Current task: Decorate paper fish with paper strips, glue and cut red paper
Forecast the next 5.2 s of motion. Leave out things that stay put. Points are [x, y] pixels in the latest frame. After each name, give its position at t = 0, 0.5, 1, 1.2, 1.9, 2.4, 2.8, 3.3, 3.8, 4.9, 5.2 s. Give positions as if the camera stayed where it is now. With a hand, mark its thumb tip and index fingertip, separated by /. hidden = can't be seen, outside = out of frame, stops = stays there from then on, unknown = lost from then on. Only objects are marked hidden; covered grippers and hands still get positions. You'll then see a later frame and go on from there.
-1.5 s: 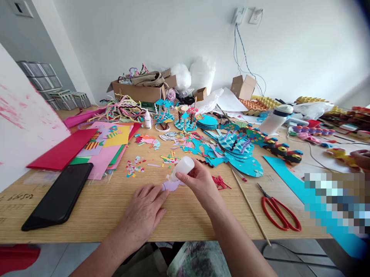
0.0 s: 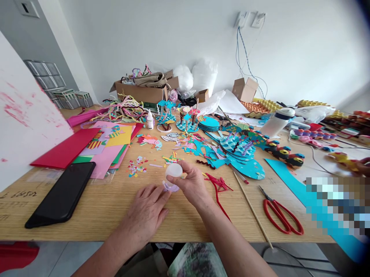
translucent white glue squeeze bottle: [173, 174] [174, 177] [171, 177] [178, 172] [178, 169] [174, 171] [172, 170] [171, 170] [174, 172] [192, 163] [194, 164]
right hand: [167, 176]/[171, 175] [167, 178]/[172, 178] [167, 179]/[171, 177] [171, 177]/[175, 170] [170, 174]/[175, 169] [168, 174]/[172, 172] [167, 173]/[172, 173] [165, 173]/[172, 174] [167, 177]/[169, 169] [197, 169]/[191, 158] [197, 169]/[192, 157]

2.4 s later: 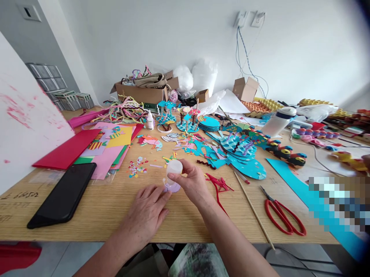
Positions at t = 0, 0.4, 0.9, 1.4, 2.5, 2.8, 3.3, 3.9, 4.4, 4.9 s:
translucent white glue squeeze bottle: [173, 171] [172, 170] [171, 171] [174, 172] [192, 163] [193, 164] [180, 169] [175, 171] stops
right hand: [168, 174]/[172, 173] [166, 174]/[172, 174] [165, 173]/[172, 175] [167, 178]/[169, 169] [196, 169]/[191, 158] [197, 169]/[191, 157] [175, 177]/[177, 166] [169, 178]/[172, 168] [169, 178]/[172, 169] [168, 177]/[172, 174]

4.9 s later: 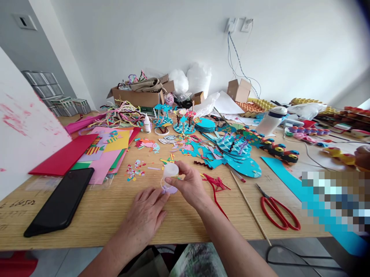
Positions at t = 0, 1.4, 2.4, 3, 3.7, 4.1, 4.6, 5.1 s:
translucent white glue squeeze bottle: [171, 173] [172, 175] [171, 172] [170, 173] [164, 178] [169, 177] [187, 179] [173, 172]
right hand: [165, 179]/[170, 175] [166, 181]/[170, 171] [165, 179]/[167, 172] [165, 177]/[169, 176] [160, 183]/[165, 181] [162, 184]/[166, 178] [182, 181]/[188, 172] [166, 179]/[170, 167]

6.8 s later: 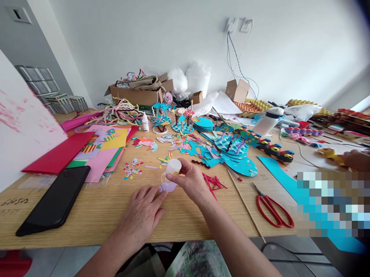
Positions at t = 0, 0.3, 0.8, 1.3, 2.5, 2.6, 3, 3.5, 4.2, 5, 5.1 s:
translucent white glue squeeze bottle: [172, 168] [170, 170] [167, 171] [166, 172] [163, 176] [164, 176] [172, 167] [171, 168] [167, 171] stops
right hand: [165, 176]/[169, 171] [163, 176]/[168, 172] [159, 176]/[168, 174] [158, 177]/[168, 176] [157, 180]/[164, 178] [157, 181]/[165, 178] [165, 172]/[171, 167] [163, 175]/[167, 168] [159, 178]/[166, 172] stops

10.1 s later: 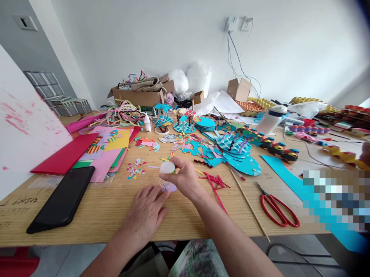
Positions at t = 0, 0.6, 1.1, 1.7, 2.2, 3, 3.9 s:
translucent white glue squeeze bottle: [167, 171] [167, 171] [174, 169] [174, 169] [182, 165] [179, 168] [175, 170]
right hand: [161, 175]/[169, 173] [161, 177]/[168, 174] [165, 175]/[171, 168] [167, 176]/[171, 169] [175, 169]/[180, 165] [172, 171]/[177, 168] [168, 176]/[172, 166]

